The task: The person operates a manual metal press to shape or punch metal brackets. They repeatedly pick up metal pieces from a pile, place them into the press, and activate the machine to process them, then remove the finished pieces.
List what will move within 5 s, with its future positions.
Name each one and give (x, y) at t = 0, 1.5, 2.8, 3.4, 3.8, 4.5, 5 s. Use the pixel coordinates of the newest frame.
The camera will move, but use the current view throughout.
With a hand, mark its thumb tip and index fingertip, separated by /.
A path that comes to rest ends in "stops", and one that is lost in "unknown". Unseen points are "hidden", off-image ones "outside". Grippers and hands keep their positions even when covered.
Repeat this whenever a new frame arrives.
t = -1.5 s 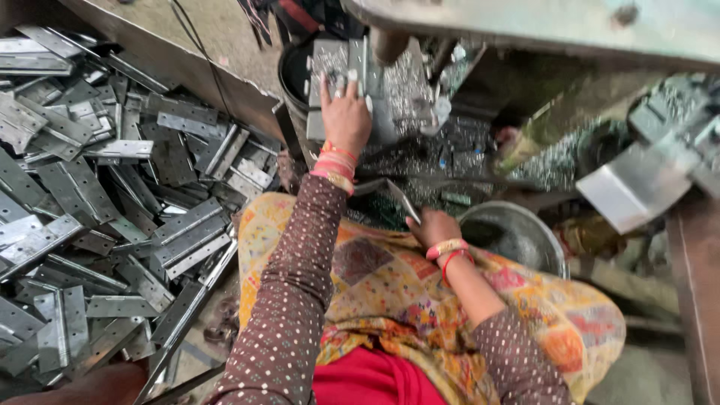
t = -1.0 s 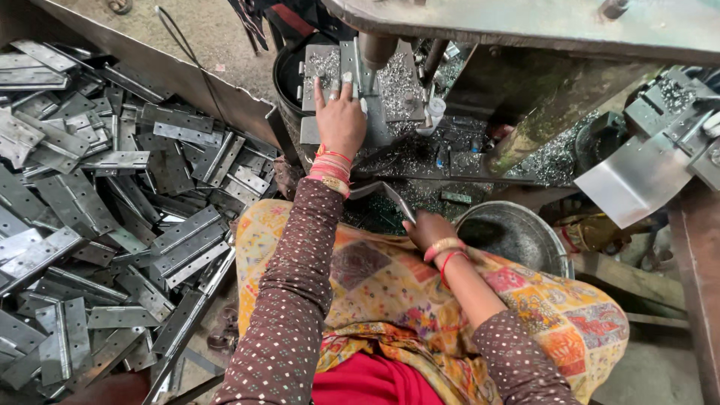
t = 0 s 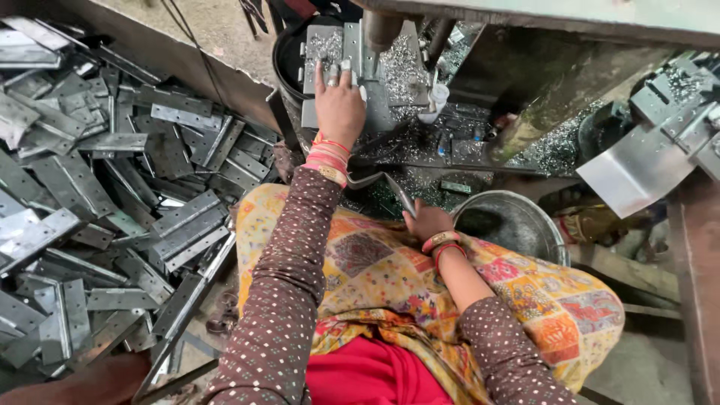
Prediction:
metal press lever handle: (402, 196) (393, 178) stops
steel hinge: (361, 54) hidden (336, 66) stops
left hand: (358, 89)/(353, 88) (188, 262)/(169, 247) outside (192, 260)/(201, 220) (207, 240)/(226, 218) (222, 241)/(245, 232) (217, 247)/(240, 238)
right hand: (405, 211)/(419, 206) (484, 244)/(504, 229) (491, 303)/(517, 287) (478, 296)/(491, 289) (419, 238)/(413, 219) (275, 276)/(261, 264) (307, 200)/(305, 196)

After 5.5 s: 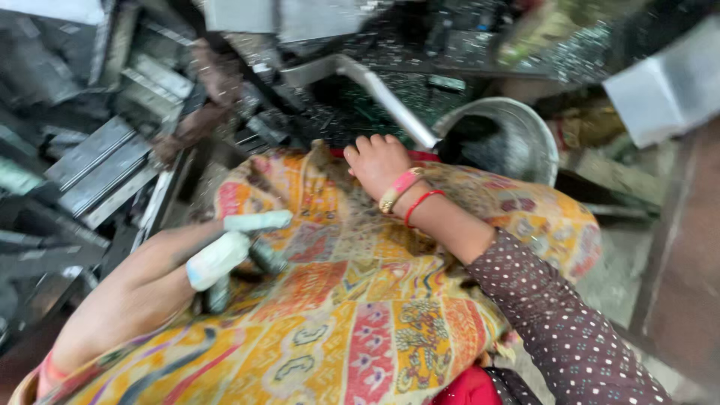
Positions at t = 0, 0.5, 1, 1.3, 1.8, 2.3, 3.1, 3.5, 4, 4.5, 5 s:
metal press lever handle: (394, 109) (394, 109) (394, 109) (394, 109) (394, 109) (377, 95) (371, 111) (366, 130) (370, 135) (367, 115) (369, 122)
steel hinge: (103, 171) (103, 171) (103, 171) (103, 171) (113, 164) (197, 31) outside outside outside outside outside
left hand: (209, 265)/(235, 234) (273, 239)/(295, 222) (208, 178)/(201, 151) (92, 228)/(63, 206) (77, 182)/(79, 171) (98, 60)/(88, 26) (317, 41)/(296, 22) (320, 48)/(296, 26) (319, 46)/(298, 29) (309, 18)/(287, 6) (312, 35)/(295, 24)
right hand: (352, 173)/(357, 158) (448, 212)/(462, 206) (411, 204)/(418, 197) (412, 164)/(413, 158) (408, 144)/(407, 135) (380, 122)/(396, 88) (379, 144)/(403, 128) (375, 155)/(392, 144) (377, 155)/(393, 148) (373, 145)/(398, 133) (376, 151)/(395, 140)

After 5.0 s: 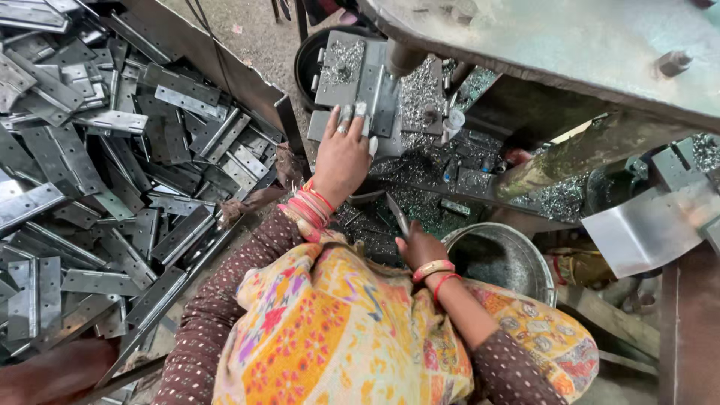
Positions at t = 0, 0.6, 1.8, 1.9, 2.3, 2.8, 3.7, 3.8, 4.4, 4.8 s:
metal press lever handle: (397, 215) (396, 223) (397, 228) (396, 223) (402, 202) (407, 204) (398, 202) (399, 211) (400, 206) (394, 219)
steel hinge: (379, 96) (378, 89) (380, 83) (376, 72) (377, 115) (389, 122) (375, 118) (373, 117) (371, 101) (370, 97)
left hand: (372, 149)/(362, 140) (379, 138)/(369, 133) (370, 126)/(365, 124) (370, 124)/(367, 120) (377, 169)/(372, 161) (377, 140)/(375, 123) (375, 161)/(364, 149) (374, 155)/(362, 145) (371, 134)/(358, 129) (369, 148)/(358, 133)
right hand: (398, 239)/(415, 233) (397, 243)/(413, 235) (399, 244)/(414, 242) (398, 245)/(413, 241) (414, 207)/(430, 194) (424, 202)/(441, 193) (408, 213)/(423, 206) (397, 227)/(416, 222) (397, 232)/(419, 224) (393, 238)/(409, 235)

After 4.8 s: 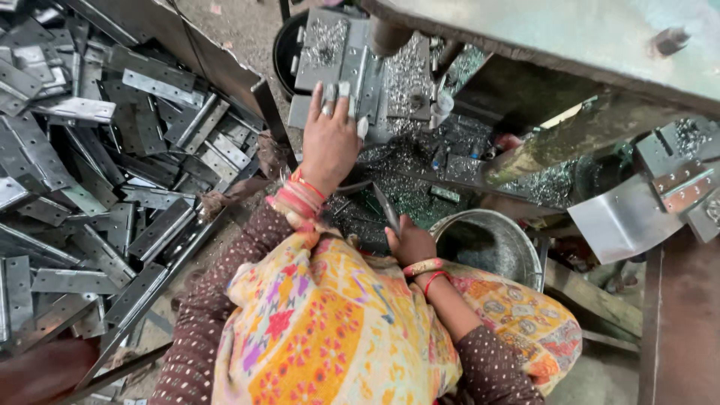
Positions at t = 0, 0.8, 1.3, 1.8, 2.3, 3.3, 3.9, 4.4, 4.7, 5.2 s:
metal press lever handle: (386, 208) (385, 207) (386, 206) (397, 197) (397, 188) (398, 194) (398, 194) (387, 203) (393, 194) (388, 204)
steel hinge: (361, 81) (367, 68) (364, 49) (362, 44) (362, 44) (362, 44) (362, 44) (362, 44) (362, 44) hidden
steel hinge: (224, 156) (224, 156) (224, 156) (224, 156) (221, 121) (219, 123) (365, 122) (362, 92) (361, 86) (365, 83)
left hand: (360, 136)/(348, 119) (365, 118)/(356, 115) (353, 100)/(350, 102) (311, 122)/(304, 104) (236, 154)/(221, 140) (236, 153)/(210, 123) (374, 158)/(358, 146) (355, 145)/(348, 133) (359, 127)/(347, 120) (362, 123)/(347, 122)
right hand: (385, 228)/(401, 225) (385, 231)/(402, 224) (386, 226)/(402, 223) (394, 216)/(416, 213) (397, 213)/(419, 210) (395, 216)/(418, 215) (393, 217)/(419, 210) (388, 230)/(403, 228) (390, 217)/(413, 213) (389, 227)/(405, 224)

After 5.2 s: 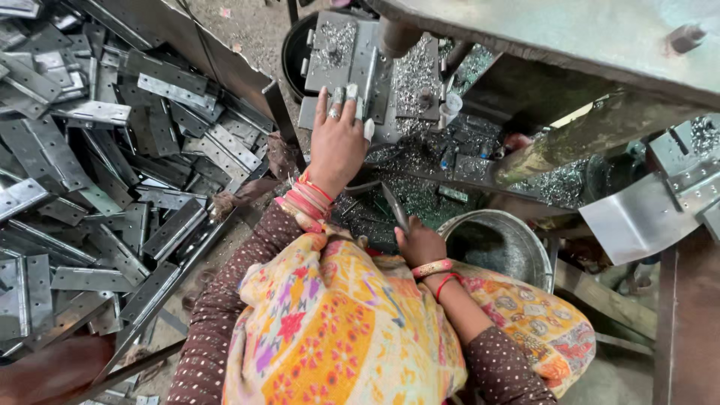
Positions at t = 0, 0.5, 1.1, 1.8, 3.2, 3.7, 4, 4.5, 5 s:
metal press lever handle: (394, 207) (394, 206) (397, 199) (403, 193) (397, 200) (401, 191) (392, 208) (399, 194) (397, 197)
steel hinge: (370, 85) (372, 69) (376, 51) (377, 107) (372, 97) (369, 85) (368, 82) (375, 65) (370, 64)
left hand: (367, 126)/(352, 125) (370, 114)/(363, 113) (372, 97)/(358, 106) (380, 153)/(374, 141) (371, 137)/(360, 120) (364, 129)/(355, 120) (363, 116)/(355, 111) (378, 102)/(369, 102) (366, 118)/(358, 118)
right hand: (395, 229)/(410, 226) (395, 228)/(412, 224) (397, 222)/(416, 221) (404, 209)/(425, 210) (397, 222)/(415, 220) (396, 216)/(419, 214) (394, 227)/(408, 224) (401, 218)/(419, 213) (397, 222)/(418, 217)

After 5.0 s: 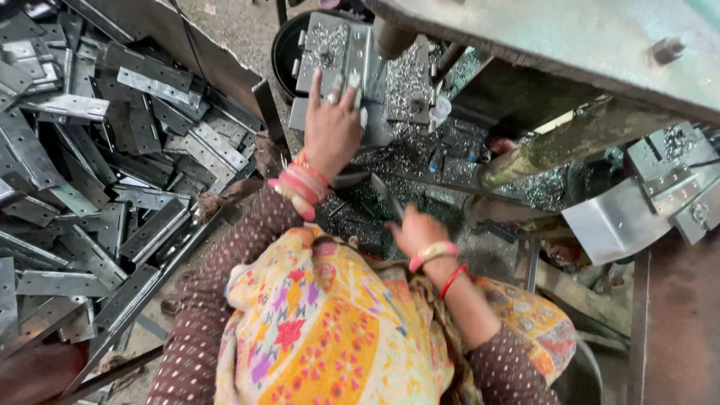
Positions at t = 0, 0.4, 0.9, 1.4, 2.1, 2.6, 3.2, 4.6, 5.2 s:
metal press lever handle: (388, 198) (385, 206) (392, 198) (395, 199) (388, 202) (380, 214) (380, 207) (388, 197) (382, 197)
steel hinge: (363, 63) (364, 48) (357, 48) (357, 48) (357, 48) (357, 48) hidden hidden hidden
steel hinge: (215, 153) (215, 153) (191, 142) (199, 133) (354, 124) (353, 101) (355, 85) (362, 54) (353, 93)
left hand: (358, 118)/(350, 118) (363, 103)/(357, 99) (223, 136)/(201, 133) (220, 137)/(171, 120) (366, 168)/(343, 148) (362, 129)/(347, 114) (354, 116)/(343, 109) (354, 99)/(346, 96) (355, 151)/(350, 139)
right hand: (388, 223)/(409, 218) (386, 229)/(401, 225) (391, 221)/(410, 219) (392, 222)/(413, 220) (386, 227)/(409, 223) (384, 231)/(400, 230) (380, 231)/(397, 226) (388, 222)/(408, 220) (390, 213)/(406, 205)

